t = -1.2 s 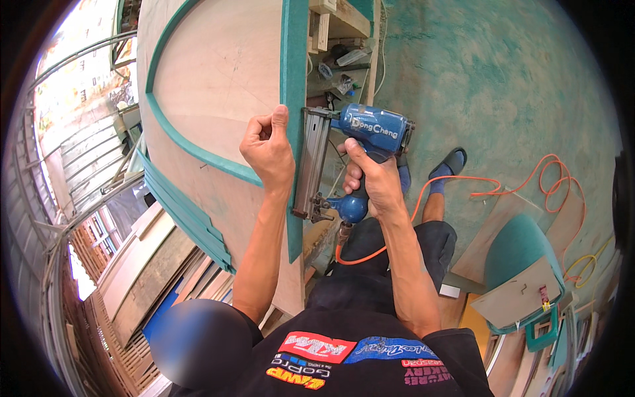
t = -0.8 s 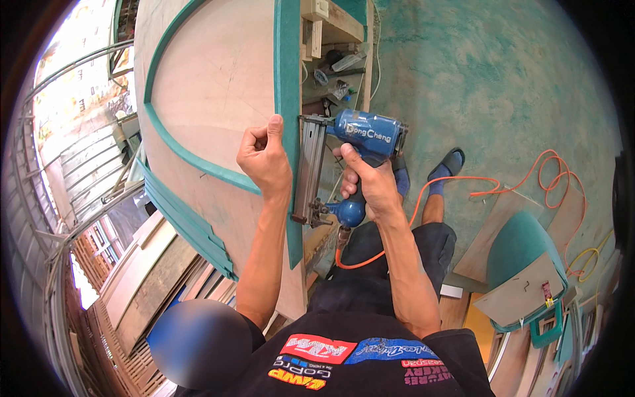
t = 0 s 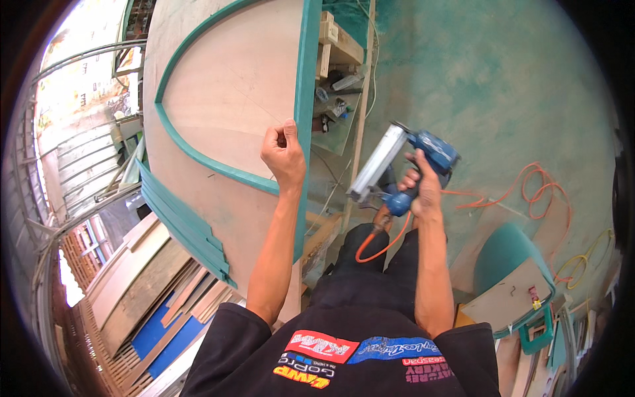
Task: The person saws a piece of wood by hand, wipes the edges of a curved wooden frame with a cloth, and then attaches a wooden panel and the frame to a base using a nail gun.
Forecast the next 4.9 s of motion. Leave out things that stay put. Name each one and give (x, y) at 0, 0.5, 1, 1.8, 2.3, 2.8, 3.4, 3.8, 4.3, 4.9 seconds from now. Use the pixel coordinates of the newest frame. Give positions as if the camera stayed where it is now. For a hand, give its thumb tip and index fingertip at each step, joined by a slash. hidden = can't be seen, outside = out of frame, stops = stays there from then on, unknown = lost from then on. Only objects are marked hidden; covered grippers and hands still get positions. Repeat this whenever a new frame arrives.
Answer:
blue pneumatic nail gun: (409, 167) (523, 231) (537, 213) hidden outside outside outside stops
hand saw with wooden handle: hidden hidden outside outside outside outside outside hidden (258, 195) (327, 249)
left hand: (293, 121)/(294, 138) (308, 126)/(300, 131) (353, 172)/(353, 160) (340, 147)/(341, 136) (314, 176)/(334, 163) (326, 183)/(337, 172) (321, 177)/(337, 167) (299, 230)/(302, 243) (299, 207)/(299, 210) (298, 204)/(303, 202)
right hand: (421, 150)/(408, 156) (541, 221)/(532, 224) (548, 202)/(542, 207) unknown

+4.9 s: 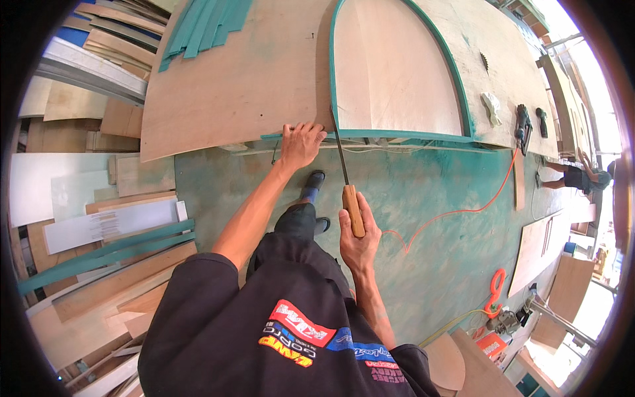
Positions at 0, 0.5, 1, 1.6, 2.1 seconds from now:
hand saw with wooden handle: (346, 181) (341, 191) (337, 184) (341, 199) (334, 184)
right hand: (343, 211)/(357, 195) (338, 217)/(355, 199) (328, 208)/(345, 190) (330, 218)/(349, 199) (323, 204)/(342, 186)

